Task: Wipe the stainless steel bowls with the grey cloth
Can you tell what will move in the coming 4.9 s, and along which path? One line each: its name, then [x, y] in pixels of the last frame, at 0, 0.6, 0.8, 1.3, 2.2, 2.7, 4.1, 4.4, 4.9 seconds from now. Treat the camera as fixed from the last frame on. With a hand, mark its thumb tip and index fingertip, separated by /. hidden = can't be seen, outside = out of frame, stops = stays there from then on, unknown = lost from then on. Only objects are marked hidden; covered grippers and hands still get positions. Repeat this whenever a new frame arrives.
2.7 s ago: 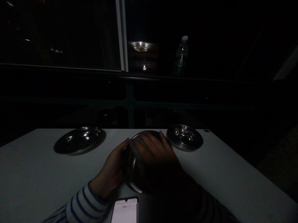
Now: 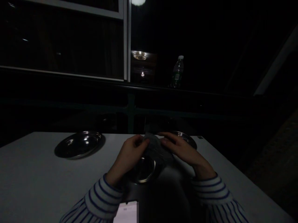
grey cloth: [157, 152] [153, 148] [154, 152] [155, 159] [161, 144] [152, 146] [135, 162] [151, 154] [153, 165]
left hand: [151, 140]/[150, 144] [153, 143]/[153, 138] [149, 142]/[150, 139] [149, 143]/[149, 135] [158, 153]/[155, 146] [152, 148]/[156, 140] [133, 137]/[137, 135] [137, 134]/[132, 134] [156, 147]/[155, 143]
right hand: [161, 143]/[156, 136] [157, 150]/[154, 136] [162, 142]/[156, 139] [161, 145]/[154, 143] [163, 139]/[161, 135] [156, 146]/[153, 135] [149, 162]/[143, 157] [157, 145]/[154, 147] [157, 151]/[146, 145]

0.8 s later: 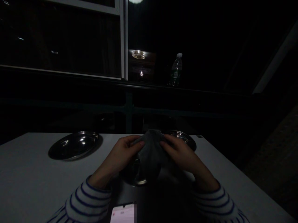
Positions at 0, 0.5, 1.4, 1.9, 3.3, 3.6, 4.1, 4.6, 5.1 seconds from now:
grey cloth: [152, 152] [153, 159] [159, 144] [149, 146] [131, 164] [149, 154] [150, 166] [148, 165] [146, 154]
left hand: [146, 142]/[148, 139] [146, 143]/[146, 135] [156, 153]/[152, 146] [150, 149]/[154, 139] [129, 137]/[134, 135] [133, 134]/[129, 134] [153, 147]/[153, 143] [147, 143]/[151, 144] [120, 128]/[119, 128]
right hand: [160, 142]/[153, 139] [158, 145]/[151, 143] [161, 139]/[159, 134] [153, 146]/[150, 134] [146, 163]/[139, 158] [155, 145]/[152, 147] [155, 152]/[143, 145] [154, 148]/[145, 143] [175, 132]/[175, 125]

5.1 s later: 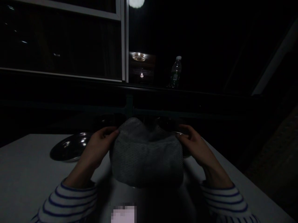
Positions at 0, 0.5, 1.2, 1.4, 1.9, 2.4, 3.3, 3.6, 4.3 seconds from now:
stainless steel bowl: [144, 167] [144, 167] [144, 167] [144, 167] [144, 167] [144, 167] [144, 167] [144, 167] [132, 169]
grey cloth: [147, 155] [146, 148] [153, 165] [161, 162] [142, 166] [142, 164] [155, 153] [137, 169] [129, 174]
left hand: [122, 130]/[120, 129] [124, 136]/[122, 130] [140, 163]/[142, 153] [150, 166]/[149, 166] [140, 145]/[142, 148] [141, 148]/[145, 145] [133, 138]/[131, 147] [119, 162]/[116, 173] [121, 171]/[120, 181]
right hand: [176, 134]/[176, 127] [174, 137]/[171, 130] [176, 133]/[172, 130] [172, 136]/[167, 134] [164, 153]/[158, 142] [152, 158]/[148, 143] [163, 145]/[161, 148] [145, 164]/[144, 163] [137, 178]/[135, 172]

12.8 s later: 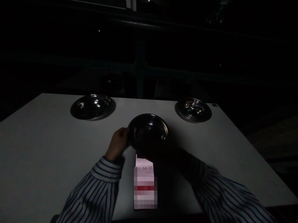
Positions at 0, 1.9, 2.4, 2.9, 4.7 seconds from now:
grey cloth: [146, 151] [146, 149] [152, 133] [159, 116] [137, 131]
left hand: [131, 128]/[131, 135] [134, 128]/[134, 127] [134, 126]/[135, 125] stops

